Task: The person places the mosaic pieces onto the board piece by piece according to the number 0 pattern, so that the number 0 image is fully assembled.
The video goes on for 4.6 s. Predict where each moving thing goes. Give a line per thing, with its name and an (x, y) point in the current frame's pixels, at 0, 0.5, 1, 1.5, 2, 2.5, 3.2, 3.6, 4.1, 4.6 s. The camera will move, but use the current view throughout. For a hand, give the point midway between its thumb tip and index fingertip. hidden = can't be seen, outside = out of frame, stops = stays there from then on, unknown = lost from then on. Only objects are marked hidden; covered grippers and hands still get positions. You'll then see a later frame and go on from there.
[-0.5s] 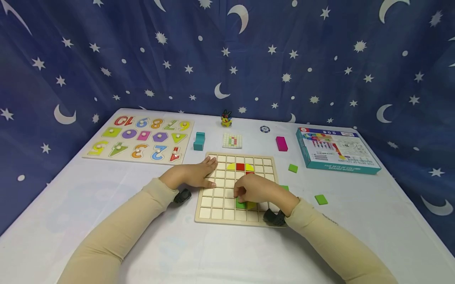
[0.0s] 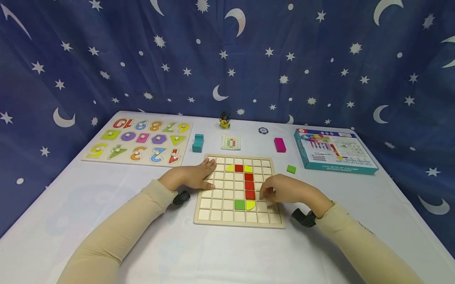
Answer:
yellow quarter-circle tile: hidden (298, 215) (296, 215) (294, 211) (287, 197) (263, 189) (230, 199) (229, 204) stops
right hand: (264, 202) (293, 214) (294, 217) (292, 213) (284, 196) (261, 188) (226, 199) (224, 203) (243, 192) (279, 188)

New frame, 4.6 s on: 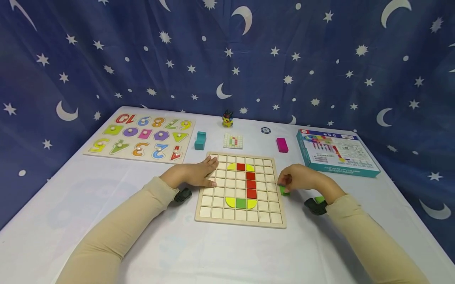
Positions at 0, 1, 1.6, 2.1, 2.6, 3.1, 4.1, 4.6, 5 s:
green square tile: (284, 190) (289, 189) (258, 177) (235, 173) (230, 174) stops
green square tile: (293, 169) (293, 169) (293, 169) (293, 169) (293, 169) (293, 169) (291, 169) (289, 171) (282, 171)
right hand: (281, 188) (288, 186) (257, 176) (234, 170) (228, 172) (251, 165) (290, 169) (289, 170) (280, 168)

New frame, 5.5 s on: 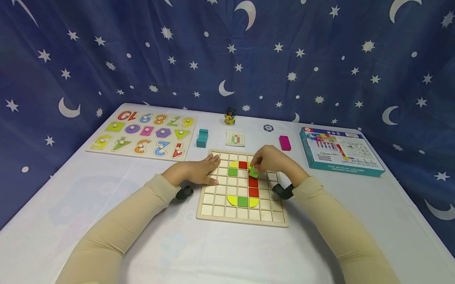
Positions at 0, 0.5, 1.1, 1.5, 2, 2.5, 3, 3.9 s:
green square tile: (254, 173) (233, 180) stops
green square tile: (323, 200) (323, 200) (323, 200) (323, 200) (323, 200) (323, 200) (309, 196) (253, 188)
right hand: (253, 169) (229, 178) (229, 179) (248, 173) (297, 188) (319, 203) (306, 197) (251, 185)

